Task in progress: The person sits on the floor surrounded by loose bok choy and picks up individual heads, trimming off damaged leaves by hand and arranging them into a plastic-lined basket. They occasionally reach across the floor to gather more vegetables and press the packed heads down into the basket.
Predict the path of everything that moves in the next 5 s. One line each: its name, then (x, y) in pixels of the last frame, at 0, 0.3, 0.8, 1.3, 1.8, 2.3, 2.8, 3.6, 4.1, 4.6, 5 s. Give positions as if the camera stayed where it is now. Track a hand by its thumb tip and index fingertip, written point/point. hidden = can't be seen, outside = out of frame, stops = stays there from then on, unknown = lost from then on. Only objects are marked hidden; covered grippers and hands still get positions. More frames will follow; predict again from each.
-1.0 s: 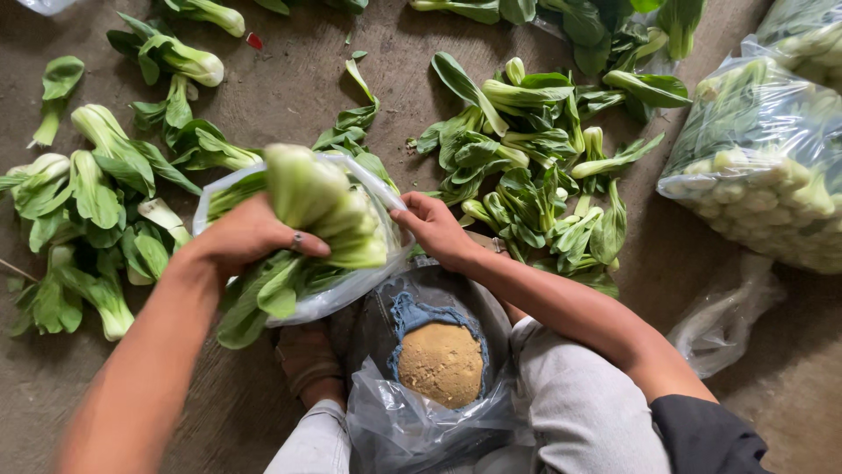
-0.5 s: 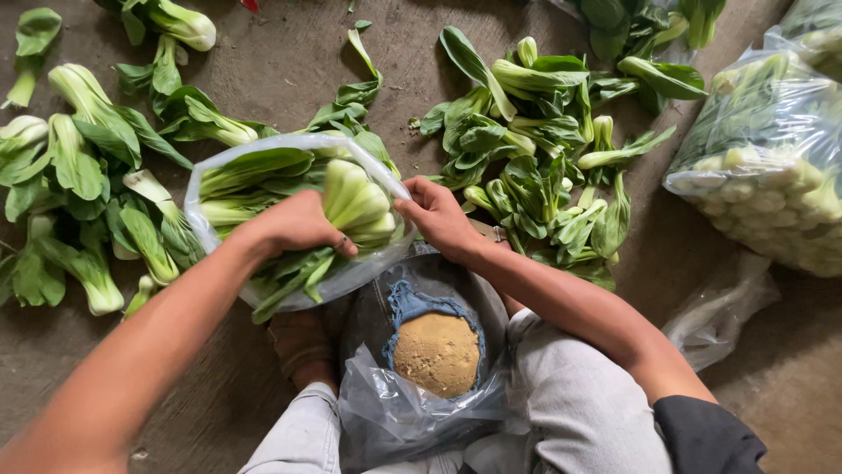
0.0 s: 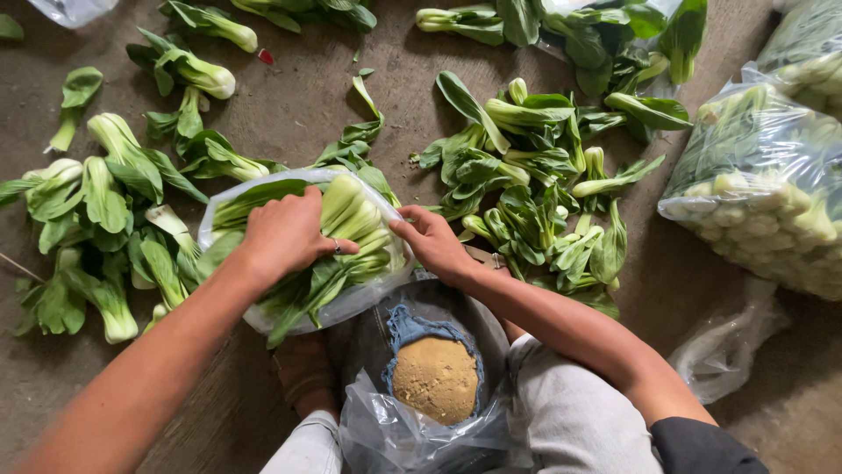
bunch of bok choy: (331, 241) (332, 234) (328, 231) (321, 235) (314, 222) (322, 221) (316, 215) (312, 244) (309, 242) (301, 234) (308, 227)
open clear plastic bag of bok choy: (305, 248) (305, 243) (301, 236) (305, 230) (305, 232) (304, 232) (294, 228) (298, 243) (292, 237) (289, 231) (301, 223)
left hand: (352, 252)/(307, 205) (375, 243)/(327, 172) (344, 208)/(331, 161) (330, 202)/(326, 156) (350, 259)/(337, 248) (357, 243)/(341, 228) (347, 242)/(319, 247) (363, 285)/(384, 268) (353, 270)/(377, 251) (338, 255)/(367, 230) (357, 250)/(368, 236)
right hand: (388, 218)/(380, 215) (383, 201)/(374, 200) (370, 171)/(372, 164) (379, 192)/(385, 183) (389, 206)/(376, 201) (390, 206)/(387, 215) (385, 214)/(394, 219) (398, 267)/(390, 263) (395, 268)/(393, 269) (395, 261)/(397, 266) (442, 233)/(447, 226)

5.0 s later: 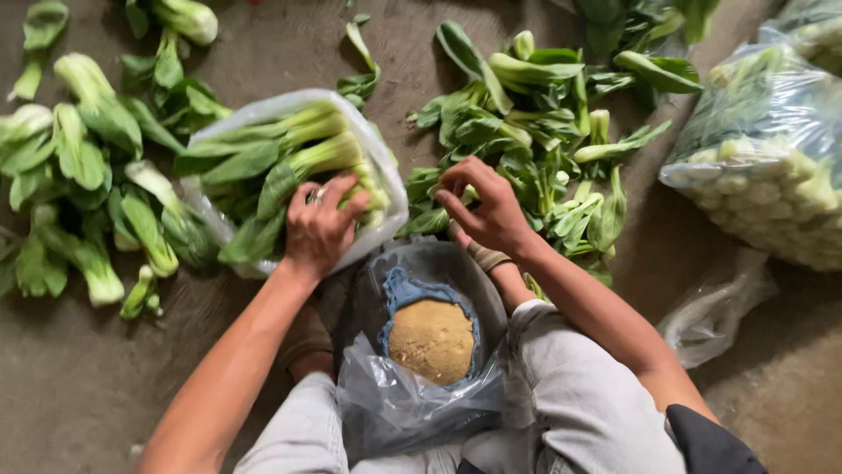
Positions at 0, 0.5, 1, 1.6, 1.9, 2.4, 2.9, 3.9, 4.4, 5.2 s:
open clear plastic bag of bok choy: (292, 180) (282, 189) (288, 185) (293, 180) (278, 160) (288, 189) stops
single bok choy head: (489, 132) (489, 132) (489, 132) (489, 132) (489, 132) (489, 132) (489, 132) (490, 138) (509, 122) (282, 214)
left hand: (351, 210)/(363, 195) (342, 236)/(360, 223) (341, 229)/(360, 219) (349, 174)/(328, 123) (331, 154)/(311, 95) (329, 180)/(305, 128) (329, 230)/(337, 212) (420, 319)/(431, 305) (428, 312)/(454, 296) (318, 245)/(292, 185)
right hand: (441, 193)/(446, 186) (606, 164)/(597, 167) (546, 196)/(544, 197) (442, 216)/(446, 214) (447, 224)/(449, 214) (645, 217)/(649, 217) (533, 241)/(565, 190) (505, 161)/(512, 136) (529, 157)/(534, 131) (394, 201)/(409, 173)

